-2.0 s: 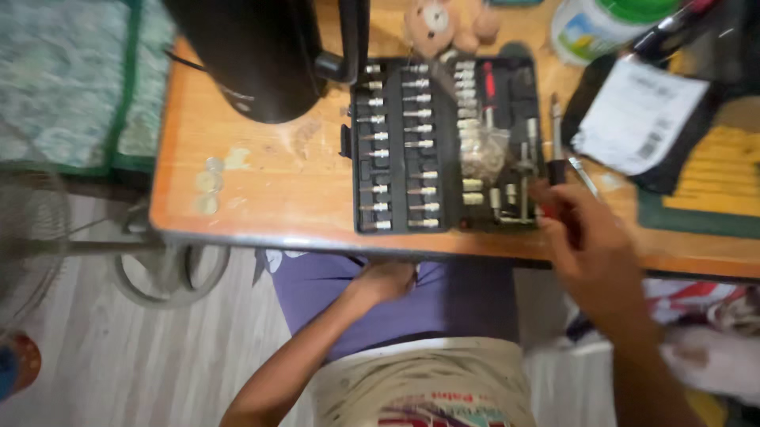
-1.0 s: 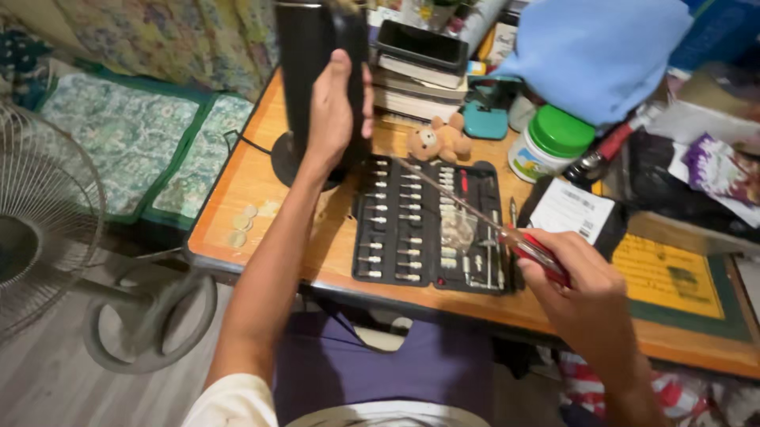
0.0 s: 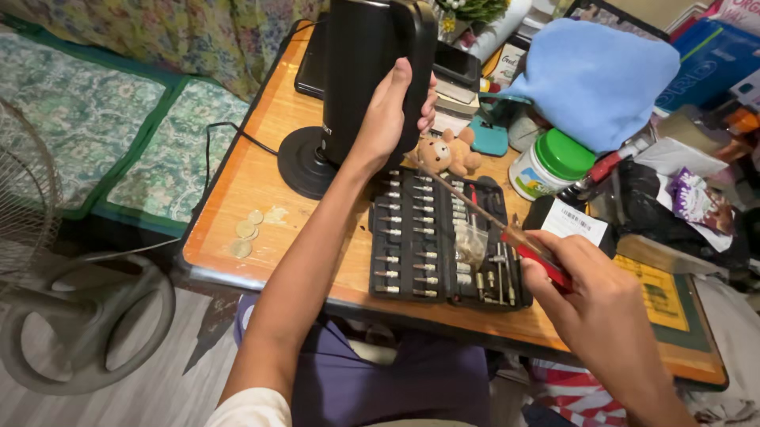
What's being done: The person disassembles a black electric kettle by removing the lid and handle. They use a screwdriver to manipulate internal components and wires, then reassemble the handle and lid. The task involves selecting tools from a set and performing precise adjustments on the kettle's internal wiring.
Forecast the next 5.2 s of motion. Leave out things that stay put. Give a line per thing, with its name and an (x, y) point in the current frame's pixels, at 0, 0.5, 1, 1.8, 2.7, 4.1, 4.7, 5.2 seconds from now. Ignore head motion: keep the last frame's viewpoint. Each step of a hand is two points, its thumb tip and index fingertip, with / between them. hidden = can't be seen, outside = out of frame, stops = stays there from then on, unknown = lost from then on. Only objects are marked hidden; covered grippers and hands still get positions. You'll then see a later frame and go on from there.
black electric kettle: (366, 81) (366, 80) (360, 87) (352, 90) (350, 94) (358, 97) (352, 103) (338, 142)
red-handled screwdriver: (499, 225) (481, 218) (488, 213) (489, 212) (482, 210) (475, 230) (473, 234) (471, 236)
round kettle lid with black handle cover: hidden outside (378, 14) (375, 12) (369, 25) (390, 29) (385, 40) hidden
left hand: (399, 59)/(431, 84) (404, 71)/(435, 88) (405, 78)/(434, 95) (417, 85)/(437, 100) (416, 89)/(434, 98) (432, 101)/(440, 113) (421, 108)/(431, 115) (390, 118)/(401, 126)
right hand: (528, 266)/(532, 236) (500, 253)/(509, 235) (508, 242)/(518, 229) (501, 233)/(514, 226) (503, 227)/(513, 220) (486, 260)/(489, 238) (486, 251)/(486, 243) (476, 253)/(489, 249)

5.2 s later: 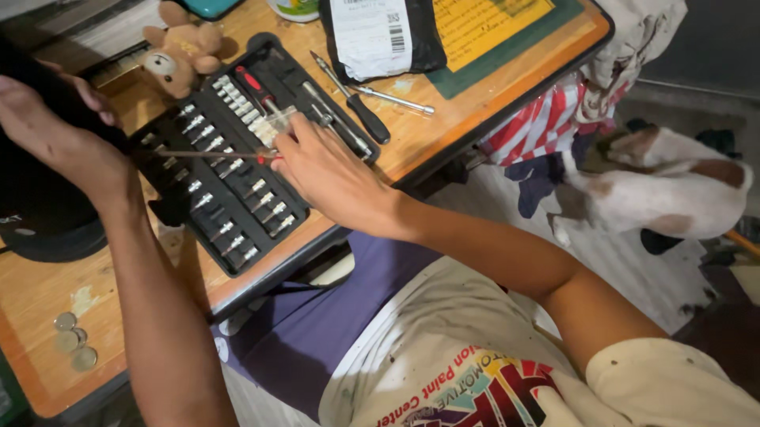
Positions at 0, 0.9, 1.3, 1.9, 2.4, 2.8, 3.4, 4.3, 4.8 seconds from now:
black electric kettle: (42, 166) outside outside outside outside outside outside outside outside
red-handled screwdriver: (247, 155) (259, 152) (256, 153) (262, 153) (277, 147) (340, 99) (376, 83) (387, 74) (389, 77)
left hand: (10, 102)/(62, 88) (6, 77)/(42, 57) outside/(46, 68) (17, 90)/(7, 42) (28, 78)/(24, 45) outside/(60, 78) outside/(29, 110) outside/(23, 132) outside/(22, 130)
right hand: (273, 167)/(280, 151) (266, 173)/(266, 129) (269, 177)/(268, 141) (274, 175)/(276, 141) (294, 161)/(294, 143) (364, 121)/(365, 101) (391, 106)/(396, 97) (395, 105)/(401, 93) (397, 109)/(403, 98)

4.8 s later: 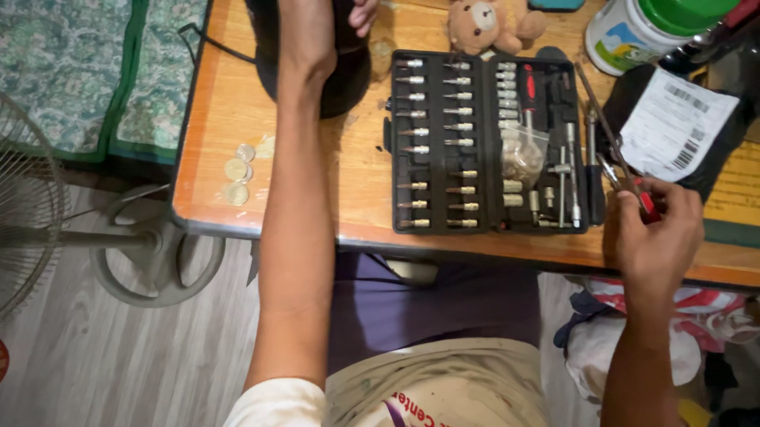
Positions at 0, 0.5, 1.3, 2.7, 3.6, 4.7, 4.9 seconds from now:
black electric kettle: (291, 26) (297, 18) (278, 11) (285, 15) outside outside outside
left hand: outside outside outside outside outside outside (292, 28)/outside
right hand: (628, 198)/(642, 193) (617, 191)/(642, 168) (410, 108)/(415, 104) (457, 149)/(456, 147) (443, 157)/(448, 114) outside outside

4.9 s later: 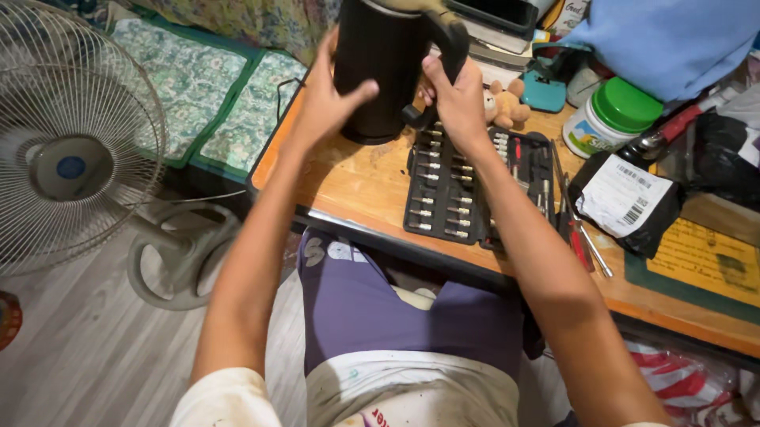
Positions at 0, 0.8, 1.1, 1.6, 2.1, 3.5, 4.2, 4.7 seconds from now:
black electric kettle: (380, 65) (384, 78) (383, 70) (387, 73) (394, 74) (382, 77) stops
round kettle lid with black handle cover: (404, 5) outside outside outside outside outside outside outside
right hand: (427, 57)/(429, 74) (419, 133)/(427, 120) (437, 129)/(446, 115) (442, 116)/(457, 103) (449, 105)/(471, 77) (457, 46)/(450, 7) (455, 31)/(462, 8) (450, 41)/(461, 14)

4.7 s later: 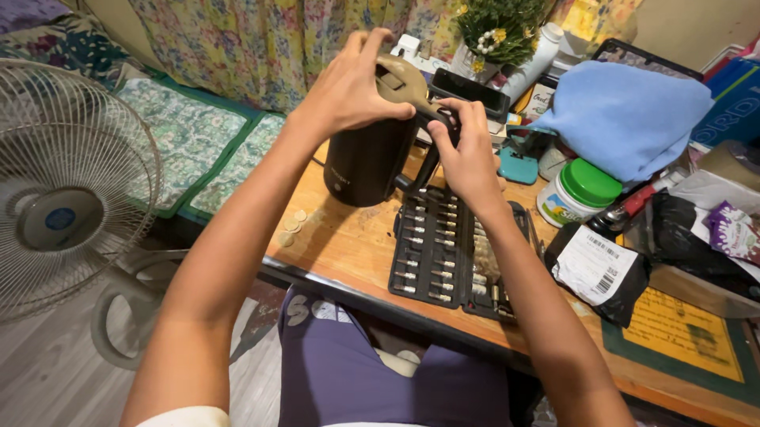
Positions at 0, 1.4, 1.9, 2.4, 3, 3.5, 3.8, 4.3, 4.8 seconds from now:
black electric kettle: (369, 145) (372, 154) (361, 156) (360, 160) (365, 140) stops
round kettle lid with black handle cover: (398, 81) (431, 49) (405, 61) (389, 86) (488, 89) (535, 183) (521, 187) (529, 214) (542, 222)
left hand: (407, 115)/(382, 31) (405, 96)/(426, 36) (402, 113)/(400, 51) (399, 110)/(374, 77) (481, 113)/(464, 77) (524, 177)/(525, 156) (521, 179)/(517, 154) (518, 195)/(520, 159) (388, 107)/(382, 92)
right hand: (433, 124)/(441, 104) (432, 120)/(439, 102) (430, 121)/(433, 109) (432, 100)/(432, 91) (559, 104)/(547, 100) (614, 180)/(598, 190) (594, 210)/(576, 224) (598, 232)/(592, 235) (584, 232)/(599, 228)

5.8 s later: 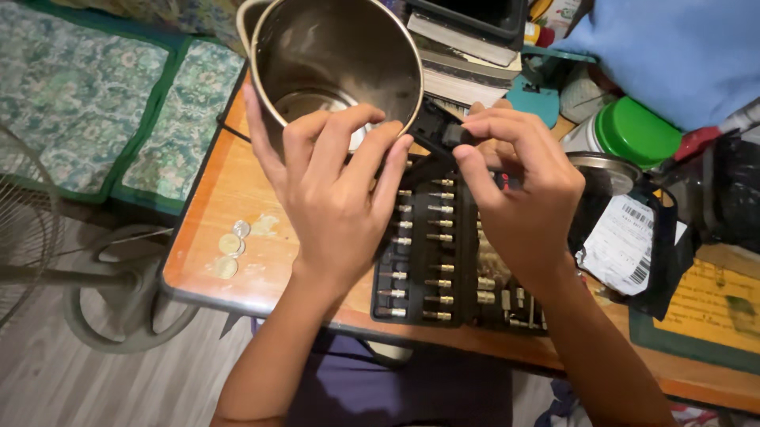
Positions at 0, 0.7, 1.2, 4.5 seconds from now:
black electric kettle: (336, 89) (360, 94) (359, 153) hidden
left hand: (405, 137)/(392, 133) (392, 155)/(328, 107) (329, 223)/(252, 134) unknown
right hand: (464, 143)/(476, 126) (469, 165)/(485, 147) (466, 235)/(480, 218) (384, 213)/(386, 218)

